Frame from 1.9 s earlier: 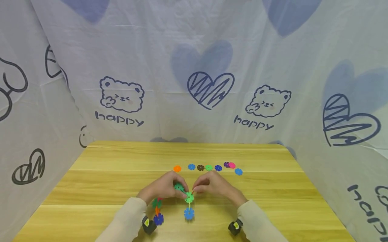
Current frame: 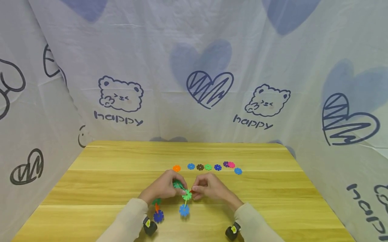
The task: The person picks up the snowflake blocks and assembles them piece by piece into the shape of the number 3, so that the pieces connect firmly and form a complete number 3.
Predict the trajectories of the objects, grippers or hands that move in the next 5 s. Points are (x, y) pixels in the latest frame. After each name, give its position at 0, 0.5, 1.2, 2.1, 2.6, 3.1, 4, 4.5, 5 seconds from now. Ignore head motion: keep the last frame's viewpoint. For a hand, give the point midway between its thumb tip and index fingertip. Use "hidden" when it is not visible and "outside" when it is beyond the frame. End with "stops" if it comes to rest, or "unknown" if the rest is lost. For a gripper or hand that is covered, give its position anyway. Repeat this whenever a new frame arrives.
dark blue snowflake block: (218, 167) (218, 167) (218, 167) (218, 167) hidden hidden (219, 173) (213, 177) (201, 184)
right hand: (191, 186) (189, 187) (191, 186) (190, 188) (199, 175) (211, 163) (213, 170) (209, 171) (198, 178)

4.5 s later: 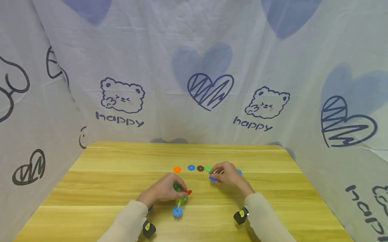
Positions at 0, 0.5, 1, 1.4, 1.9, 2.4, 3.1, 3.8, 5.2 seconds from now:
multicolored snowflake block chain: (178, 189) (178, 188) (178, 189) (178, 188) (178, 188) (182, 198) stops
dark blue snowflake block: (213, 178) (201, 185) (196, 190) (195, 191) (195, 190) (193, 188) (192, 186) (191, 187) (190, 188)
left hand: (187, 192) (187, 191) (188, 192) (189, 193) (189, 192) (188, 187) (190, 184) (190, 186) (190, 187)
right hand: (209, 172) (199, 179) (194, 183) (193, 185) (192, 184) (193, 182) (194, 177) (198, 176) (231, 172)

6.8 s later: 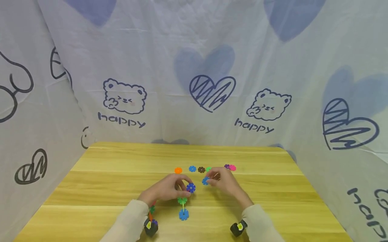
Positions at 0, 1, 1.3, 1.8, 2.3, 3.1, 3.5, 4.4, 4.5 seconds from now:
light blue snowflake block: (206, 181) (200, 186) stops
right hand: (205, 177) (199, 183) stops

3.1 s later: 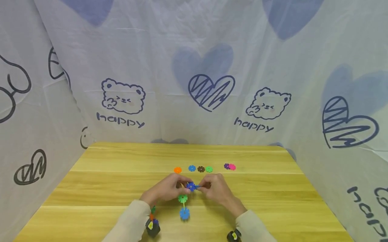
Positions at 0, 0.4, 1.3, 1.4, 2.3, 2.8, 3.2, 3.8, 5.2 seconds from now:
multicolored snowflake block chain: (182, 199) (182, 200) (182, 198) (181, 198) (182, 198) (182, 198) (181, 199) (178, 200) (174, 199)
dark blue snowflake block: (191, 186) (192, 188) (190, 186) (190, 186) (190, 185) (190, 185) (188, 185) (187, 191) (183, 189)
light blue snowflake block: (198, 187) (198, 188) (197, 186) (197, 186) (197, 185) (197, 184) (196, 184) (193, 185) (188, 183)
right hand: (197, 185) (198, 184) (198, 183) (198, 183) (197, 182) (196, 181) (196, 181) (195, 180) (199, 168)

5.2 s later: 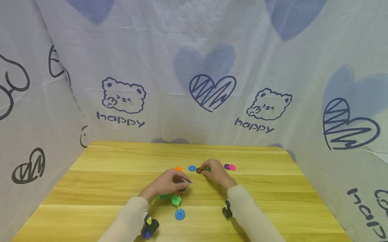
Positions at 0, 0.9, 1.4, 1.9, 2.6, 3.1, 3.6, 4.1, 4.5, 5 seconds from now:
brown snowflake block: (199, 170) (203, 171) (198, 178) (196, 182) (195, 184) (195, 184) (195, 184) (194, 183) (192, 180) (193, 177)
right hand: (199, 168) (198, 170) (196, 173) (194, 176) (193, 178) (193, 178) (193, 178) (192, 177) (193, 176) (193, 173)

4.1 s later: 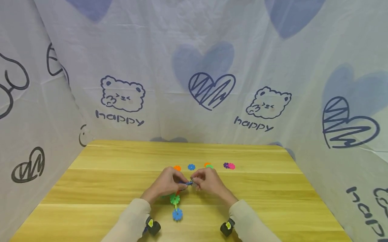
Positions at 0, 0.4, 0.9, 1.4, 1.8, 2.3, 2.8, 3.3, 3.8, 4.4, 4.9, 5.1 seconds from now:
multicolored snowflake block chain: (174, 199) (174, 198) (173, 199) (177, 199) (178, 203) (173, 196) (170, 194) (173, 191) (174, 190) (175, 186) stops
red snowflake block: (178, 193) (177, 191) (183, 194) (187, 191) (185, 192) (179, 185) (177, 183) (180, 180) (181, 179) (183, 175) stops
dark blue snowflake block: hidden hidden (184, 187) (186, 183) (182, 186) (176, 179) (175, 177) (178, 174) (180, 174) (182, 169) stops
brown snowflake block: (193, 182) (191, 179) (192, 176) (192, 171) (185, 171) (179, 166) (180, 165) (183, 161) (185, 161) (188, 156) stops
light green snowflake block: (210, 167) (210, 167) hidden hidden hidden hidden (208, 166) (211, 166) (203, 160) (196, 155) stops
left hand: (187, 183) (186, 180) (189, 176) (185, 171) (187, 171) (181, 164) (180, 163) (183, 160) (184, 159) (186, 154) stops
right hand: (192, 176) (192, 174) (192, 172) (192, 167) (187, 167) (196, 159) (204, 164) (204, 165) (199, 158) (194, 153) stops

